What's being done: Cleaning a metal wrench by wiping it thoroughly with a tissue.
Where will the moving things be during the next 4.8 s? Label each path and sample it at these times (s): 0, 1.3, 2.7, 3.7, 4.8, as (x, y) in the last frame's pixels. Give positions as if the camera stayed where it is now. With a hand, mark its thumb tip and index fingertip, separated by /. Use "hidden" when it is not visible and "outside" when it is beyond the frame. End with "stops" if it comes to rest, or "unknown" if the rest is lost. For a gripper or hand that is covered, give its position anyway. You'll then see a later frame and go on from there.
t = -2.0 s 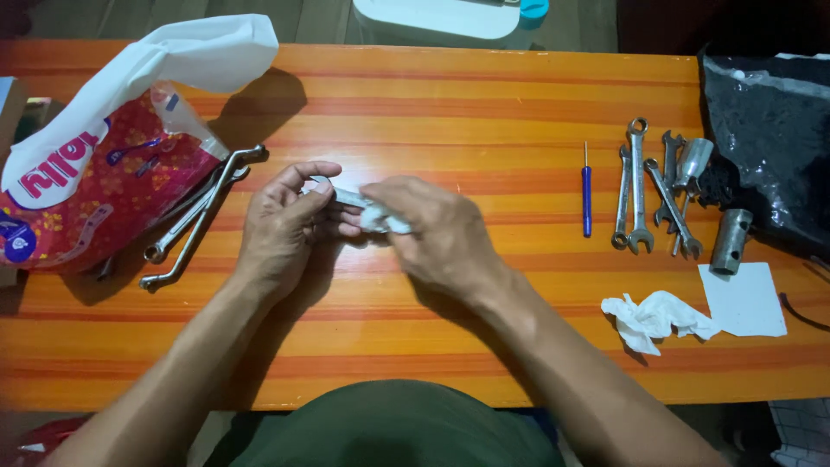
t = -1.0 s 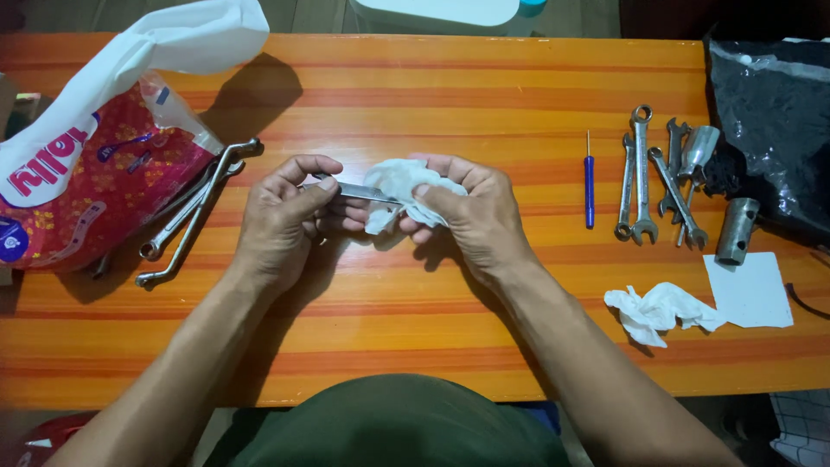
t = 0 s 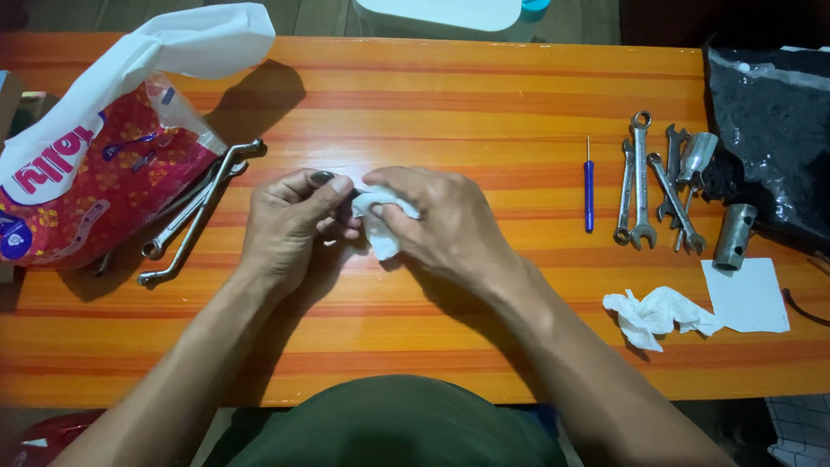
open-ended metal wrench: (355, 196) (346, 179) (343, 201) (349, 203) (363, 185)
crumpled white tissue: (381, 217) (347, 218) (362, 169) (373, 166) (356, 165)
left hand: (343, 181)/(347, 191) (312, 148)/(355, 175) (342, 185)/(371, 162) (347, 191)/(354, 200) (361, 195)/(367, 196)
right hand: (391, 203)/(372, 176) (328, 228)/(319, 200) (366, 169)/(364, 130) (388, 146)/(359, 171) (372, 171)/(361, 137)

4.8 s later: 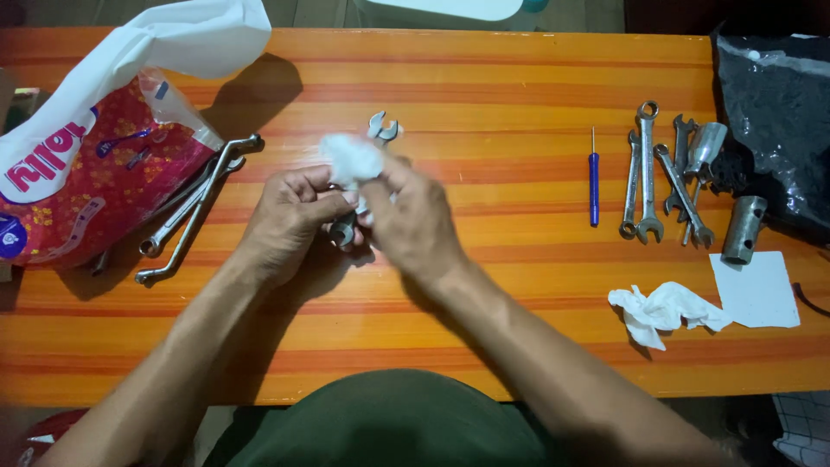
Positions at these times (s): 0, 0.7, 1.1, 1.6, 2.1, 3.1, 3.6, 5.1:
open-ended metal wrench: (361, 182) (372, 171) (359, 149) (355, 146) (366, 155) (375, 183) (370, 184) (363, 178)
crumpled white tissue: (353, 161) (381, 130) (351, 181) (346, 188) (345, 198) (412, 135) (396, 140) (415, 184)
left hand: (358, 192)/(365, 193) (348, 222)/(379, 171) (349, 205)/(357, 183) (336, 216)/(363, 162) (333, 215)/(353, 188) (341, 224)/(361, 216) (346, 225)/(367, 212) (336, 215)/(357, 209)
right hand: (369, 167)/(358, 133) (385, 134)/(391, 118) (358, 187)/(359, 188) (361, 206)/(346, 189) (358, 210)/(346, 193) (417, 143)/(419, 124) (402, 150)/(409, 133) (389, 141)/(393, 166)

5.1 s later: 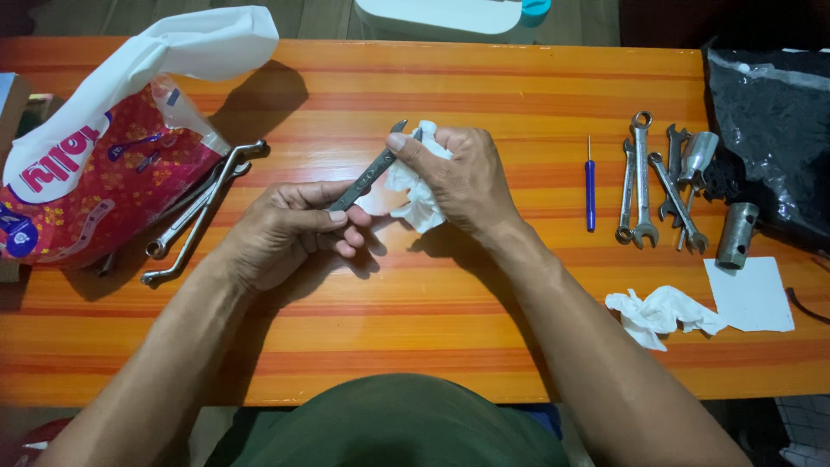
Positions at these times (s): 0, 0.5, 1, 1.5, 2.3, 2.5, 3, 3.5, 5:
open-ended metal wrench: (367, 178) (371, 177) (362, 187) (369, 177) (368, 182) (369, 182) (375, 190) (366, 195) hidden
crumpled white tissue: (418, 184) (447, 117) (389, 138) (339, 183) (382, 141) (341, 193) (396, 141) (374, 175) (347, 201)
right hand: (393, 142)/(396, 167) (443, 120)/(434, 103) (401, 145)/(396, 127) (368, 189)/(354, 167) (400, 154)/(390, 119) (362, 200)/(351, 170) (409, 142)/(400, 125) (387, 188)/(368, 176) (380, 212)/(361, 191)

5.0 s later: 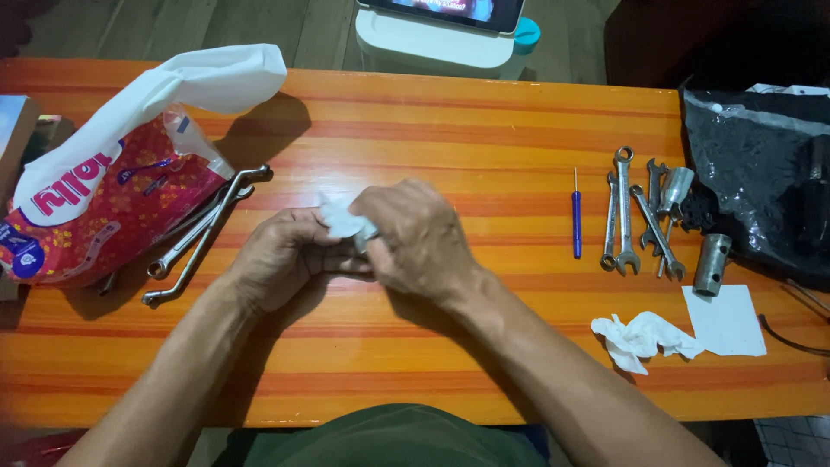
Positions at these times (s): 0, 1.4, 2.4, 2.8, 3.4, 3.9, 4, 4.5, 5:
open-ended metal wrench: hidden (361, 211) (379, 209) (368, 215) (371, 219) (371, 223) (367, 210) (376, 216) (379, 212)
crumpled white tissue: (346, 221) (397, 199) (334, 218) (397, 175) (421, 195) (431, 174) (432, 174) (386, 203) (437, 170)
left hand: (328, 233)/(354, 229) (324, 221)/(359, 210) (341, 234)/(348, 180) (335, 233)/(348, 181) (335, 241)/(356, 190) (340, 257)/(370, 229) (338, 250)/(364, 232) (351, 243)/(361, 227) (356, 240)/(361, 229)
right hand: (378, 231)/(360, 211) (417, 200)/(400, 190) (361, 244)/(335, 205) (409, 199)/(399, 179) (413, 173)/(409, 179) (443, 137)/(423, 169) (452, 137)/(425, 154) (378, 201)/(371, 204) (460, 148)/(434, 152)

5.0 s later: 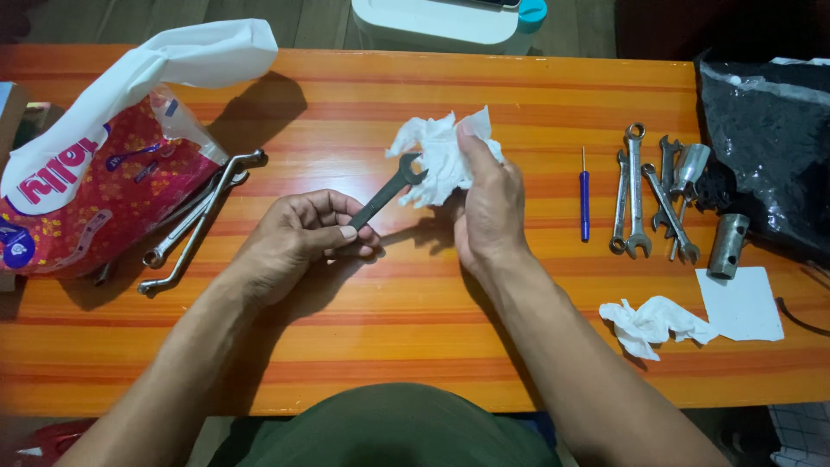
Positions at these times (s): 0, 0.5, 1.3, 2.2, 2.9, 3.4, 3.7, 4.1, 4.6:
open-ended metal wrench: (380, 200) (366, 180) (365, 188) (359, 190) (365, 210) (384, 197) (383, 211) (373, 206) (376, 203)
crumpled white tissue: (441, 156) (386, 176) (378, 161) (370, 192) (388, 226) (443, 184) (436, 180) (431, 198) (431, 205)
left hand: (357, 229)/(363, 218) (352, 215)/(358, 206) (354, 216)/(359, 209) (321, 189)/(347, 202) (324, 188)/(344, 199) (340, 197)/(344, 206) (359, 222)/(369, 222) (344, 206)/(351, 208) (338, 193)/(355, 200)
right hand: (465, 132)/(437, 136) (388, 209)/(367, 184) (386, 179)/(375, 161) (384, 181)/(357, 179) (383, 219)/(384, 239) (435, 186)/(425, 174) (435, 185)/(421, 166) (438, 203)/(420, 180) (430, 204)/(415, 189)

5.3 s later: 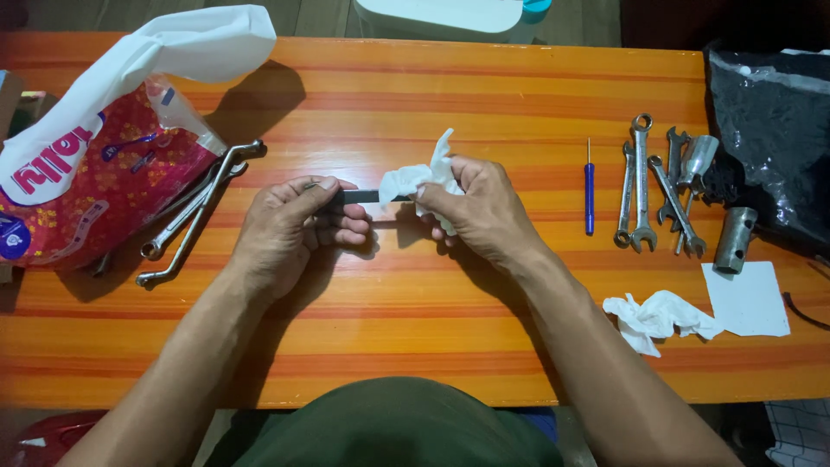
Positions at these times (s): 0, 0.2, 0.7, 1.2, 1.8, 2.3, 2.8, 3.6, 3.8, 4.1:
open-ended metal wrench: (370, 196) (370, 196) (371, 196) (378, 198) (371, 200) (365, 202) (372, 203) (377, 186) (370, 193) (392, 183)
crumpled white tissue: (424, 182) (425, 182) (426, 182) (429, 171) (364, 192) (396, 182) (417, 186) (416, 149) (390, 164) (339, 199)
left hand: (327, 179)/(344, 194) (327, 179)/(347, 191) (329, 179)/(344, 196) (328, 182)/(346, 195) (340, 187)/(357, 210) (317, 174)/(337, 205) (333, 213)/(361, 199) (348, 215)/(362, 184) (347, 215)/(365, 188) (351, 220)/(356, 212)
right hand: (418, 190)/(417, 194) (420, 187)/(418, 191) (420, 186)/(418, 191) (416, 167)/(411, 187) (357, 207)/(378, 200) (386, 189)/(392, 197) (414, 198)/(420, 205) (434, 160)/(425, 152) (407, 195)/(391, 160) (374, 229)/(343, 176)

